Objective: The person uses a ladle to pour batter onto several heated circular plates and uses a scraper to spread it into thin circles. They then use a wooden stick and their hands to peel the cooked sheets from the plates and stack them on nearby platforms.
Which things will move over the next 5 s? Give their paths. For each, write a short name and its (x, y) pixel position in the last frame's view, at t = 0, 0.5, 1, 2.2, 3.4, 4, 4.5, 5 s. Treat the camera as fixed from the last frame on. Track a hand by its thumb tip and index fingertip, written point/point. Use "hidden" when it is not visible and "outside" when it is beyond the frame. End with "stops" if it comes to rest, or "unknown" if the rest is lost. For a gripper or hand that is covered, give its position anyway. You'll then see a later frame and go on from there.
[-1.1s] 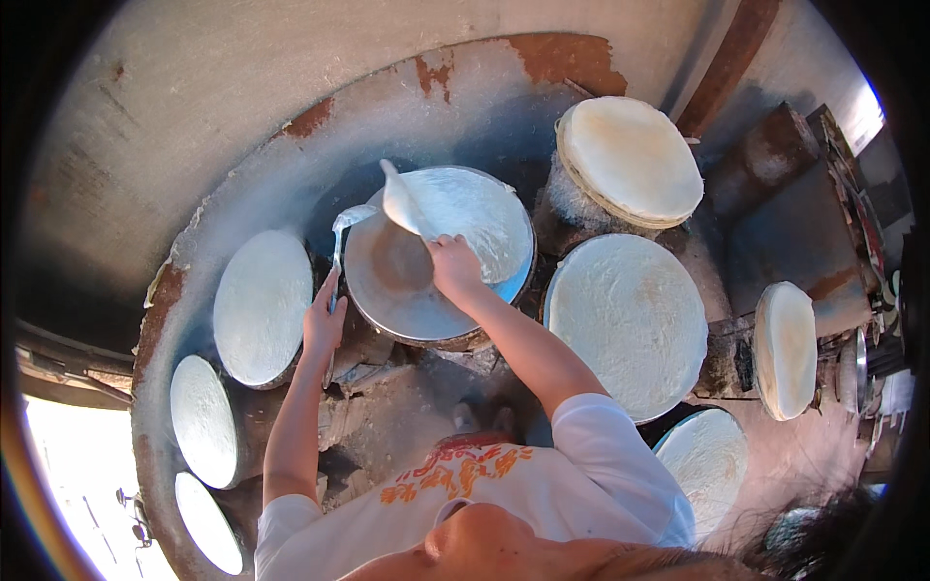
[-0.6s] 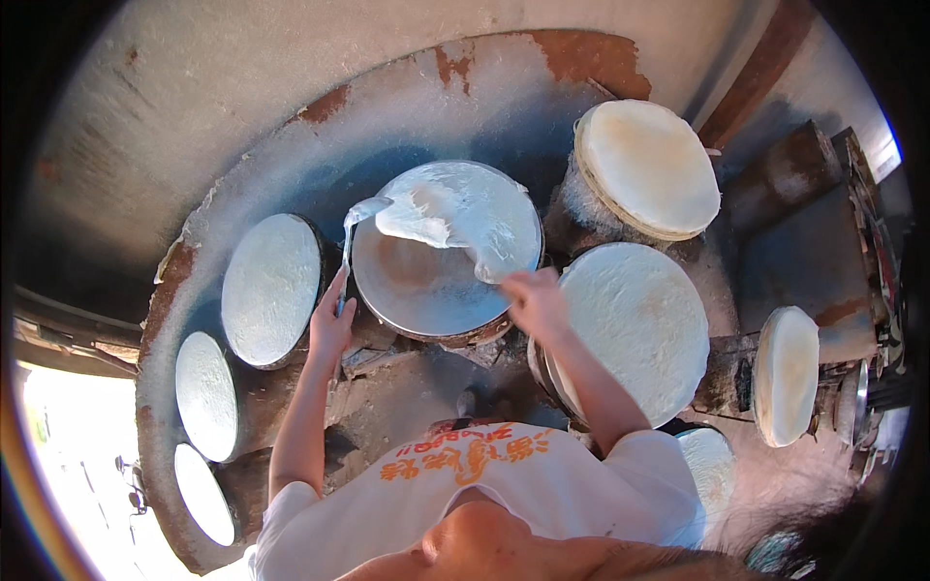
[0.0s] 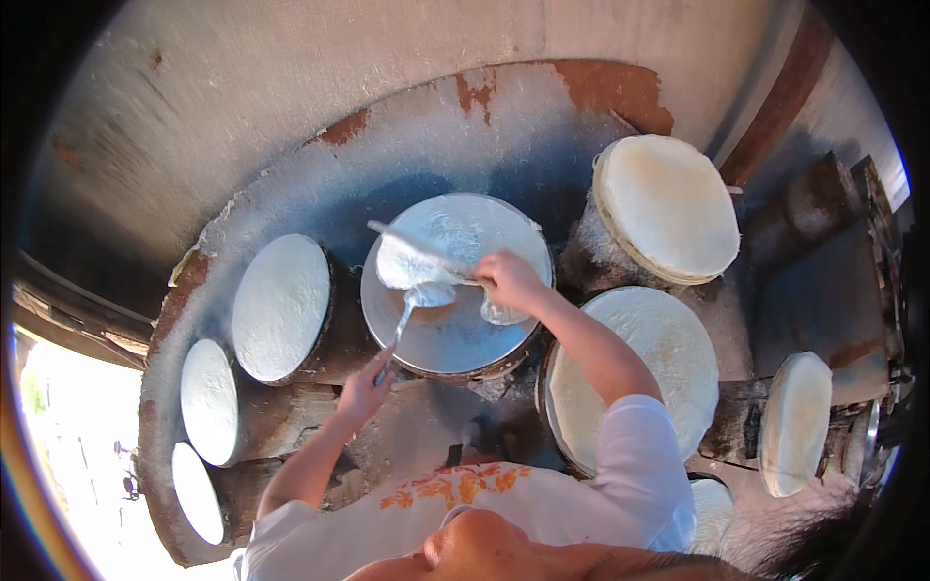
metal ladle: (405, 317) (395, 375) (368, 357) (253, 330) (521, 321) (419, 290) (429, 321) (237, 486)
long flat scraper with wooden handle: (432, 256) (447, 308) (465, 304) (455, 349) (506, 335) (493, 333) (452, 354) (464, 348)
left hand: (394, 377)/(392, 347) (385, 430)/(383, 397) (377, 398)/(364, 367) (262, 383)/(258, 339) (489, 350)/(502, 312) (407, 286)/(397, 300) (417, 328)/(417, 330) (254, 515)/(264, 535)
right hand: (502, 283)/(491, 276) (522, 319)/(502, 308) (538, 330)/(526, 319) (432, 376)/(440, 362) (508, 380)/(517, 353) (515, 394)/(519, 372) (462, 385)/(467, 368) (502, 409)/(503, 389)

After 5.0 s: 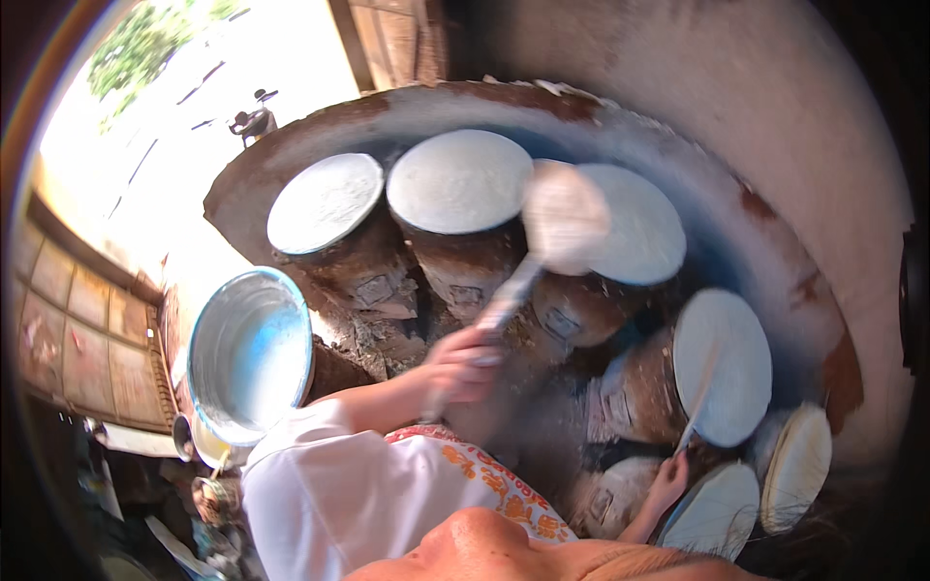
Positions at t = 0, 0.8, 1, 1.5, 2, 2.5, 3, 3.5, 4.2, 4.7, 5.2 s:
long flat scraper with wooden handle: (697, 407) (643, 415) (721, 488) (736, 498) (807, 550) outside outside outside outside outside (766, 474)
thin round cooked sheet: (715, 514) (715, 514) (715, 514) (728, 539) (761, 559) outside outside outside (829, 483) (803, 476) (820, 460)
left hand: (480, 324)/(458, 349) (330, 310)/(329, 305) (433, 283)/(438, 270) (702, 495)/(720, 499) (788, 515)/(796, 511) outside outside outside (836, 409)/(833, 403) (788, 433)/(781, 428) (681, 465)/(687, 450)
right hand: (668, 463)/(681, 453) (575, 480)/(581, 481) (654, 544)/(669, 544) (677, 566)/(688, 564) outside outside outside outside outside outside (699, 525)/(698, 518)

